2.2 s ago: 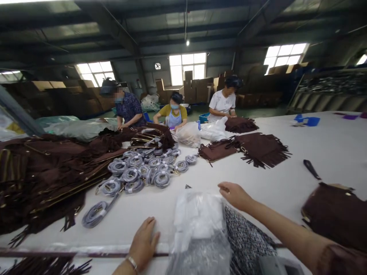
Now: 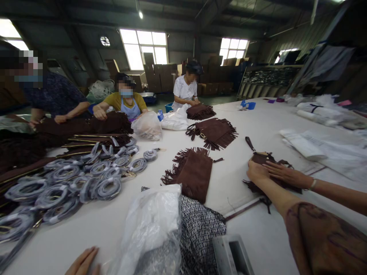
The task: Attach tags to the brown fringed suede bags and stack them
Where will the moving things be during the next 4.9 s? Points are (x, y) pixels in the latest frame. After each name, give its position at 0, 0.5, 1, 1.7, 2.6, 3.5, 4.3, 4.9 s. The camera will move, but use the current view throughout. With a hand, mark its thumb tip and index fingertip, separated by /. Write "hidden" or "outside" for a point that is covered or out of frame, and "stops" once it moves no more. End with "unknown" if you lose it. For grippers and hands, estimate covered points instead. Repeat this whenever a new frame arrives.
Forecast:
brown fringed suede bag: (192, 173) (192, 173) (193, 173) (131, 137) (127, 168) stops
brown fringed suede bag with tag: (270, 174) (236, 168) (226, 167) (226, 167) (253, 194) hidden hidden hidden
right hand: (241, 165)/(243, 162) (209, 173)/(210, 169) (199, 172)/(208, 165) (144, 129)/(143, 129) (237, 171)/(236, 167) unknown

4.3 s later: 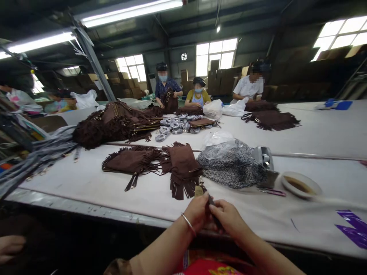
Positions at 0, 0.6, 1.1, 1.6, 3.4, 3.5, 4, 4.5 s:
brown fringed suede bag with tag: (183, 168) (191, 160) (186, 160) (186, 166) (189, 171) (188, 171) (186, 172) (185, 171)
translucent plastic strap sleeve: hidden hidden (219, 158) hidden (219, 206) (219, 207) (221, 207) (229, 221)
left hand: (209, 193)/(214, 199) (203, 189)/(205, 192) (203, 189)/(205, 192) (203, 189)/(205, 193) (216, 194)/(214, 191) (216, 194)/(214, 192) (215, 204)/(215, 209) (215, 187)/(215, 193)
right hand: (209, 204)/(210, 209) (234, 180)/(239, 189) (228, 153)/(221, 150) (226, 161)/(225, 163) (288, 181)/(292, 182) (278, 186)/(282, 191) (215, 189)/(219, 197) (223, 206)/(226, 213)

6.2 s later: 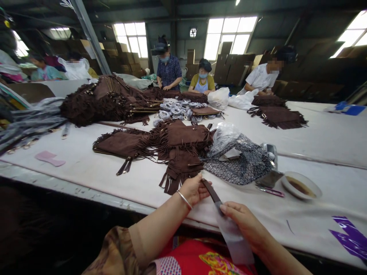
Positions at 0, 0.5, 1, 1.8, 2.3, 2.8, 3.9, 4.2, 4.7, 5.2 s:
translucent plastic strap sleeve: (234, 235) (226, 218) (221, 210) (214, 199) (206, 206) (199, 199) (197, 205) (194, 204) (191, 203) (184, 209)
left hand: (201, 173)/(206, 180) (205, 177)/(206, 178) (198, 169)/(200, 174) (198, 170)/(199, 173) (199, 170)/(198, 172) unknown
right hand: (221, 207)/(226, 219) (211, 187)/(216, 197) unknown

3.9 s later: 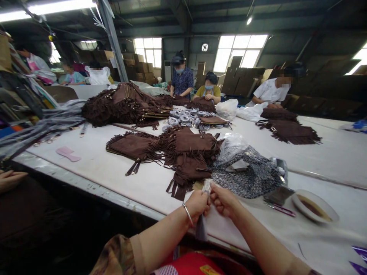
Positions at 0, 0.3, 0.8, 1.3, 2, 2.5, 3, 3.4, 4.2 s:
translucent plastic strap sleeve: (202, 214) (199, 212) (196, 211) (189, 217) (193, 217) (200, 204) (199, 206) (195, 217) (194, 214)
left hand: (210, 193)/(210, 199) (206, 190)/(207, 198) (206, 190)/(205, 199) (205, 195)/(204, 201) (207, 191)/(205, 196) (211, 191)/(208, 198) (210, 192)/(207, 198) (205, 194)/(205, 199) (201, 196)/(204, 201)
right hand: (211, 184)/(213, 192) (212, 177)/(214, 182) (207, 190)/(203, 193) (205, 190)/(203, 193) (203, 193)/(206, 195) (300, 178)/(298, 178) (292, 189)/(289, 192) (283, 206)/(281, 207) (201, 192)/(205, 198)

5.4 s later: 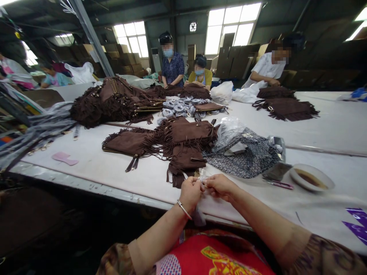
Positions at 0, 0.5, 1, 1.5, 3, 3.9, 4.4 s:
brown fringed suede bag with tag: (187, 160) (186, 159) (183, 157) (183, 159) (184, 157) (180, 157) (179, 157)
translucent plastic strap sleeve: (199, 202) (198, 201) (196, 199) (205, 203) (191, 172) (166, 178) (171, 175)
left hand: (201, 181)/(202, 183) (201, 180)/(202, 183) (201, 178)/(199, 182) (210, 185)/(208, 189) (203, 184)/(197, 185) (204, 164)/(204, 165) (199, 166)/(203, 167)
right hand: (202, 182)/(205, 186) (202, 177)/(203, 180) (198, 171)/(201, 177) (202, 176)/(204, 185) (217, 167)/(214, 161) (221, 162)/(217, 163) unknown

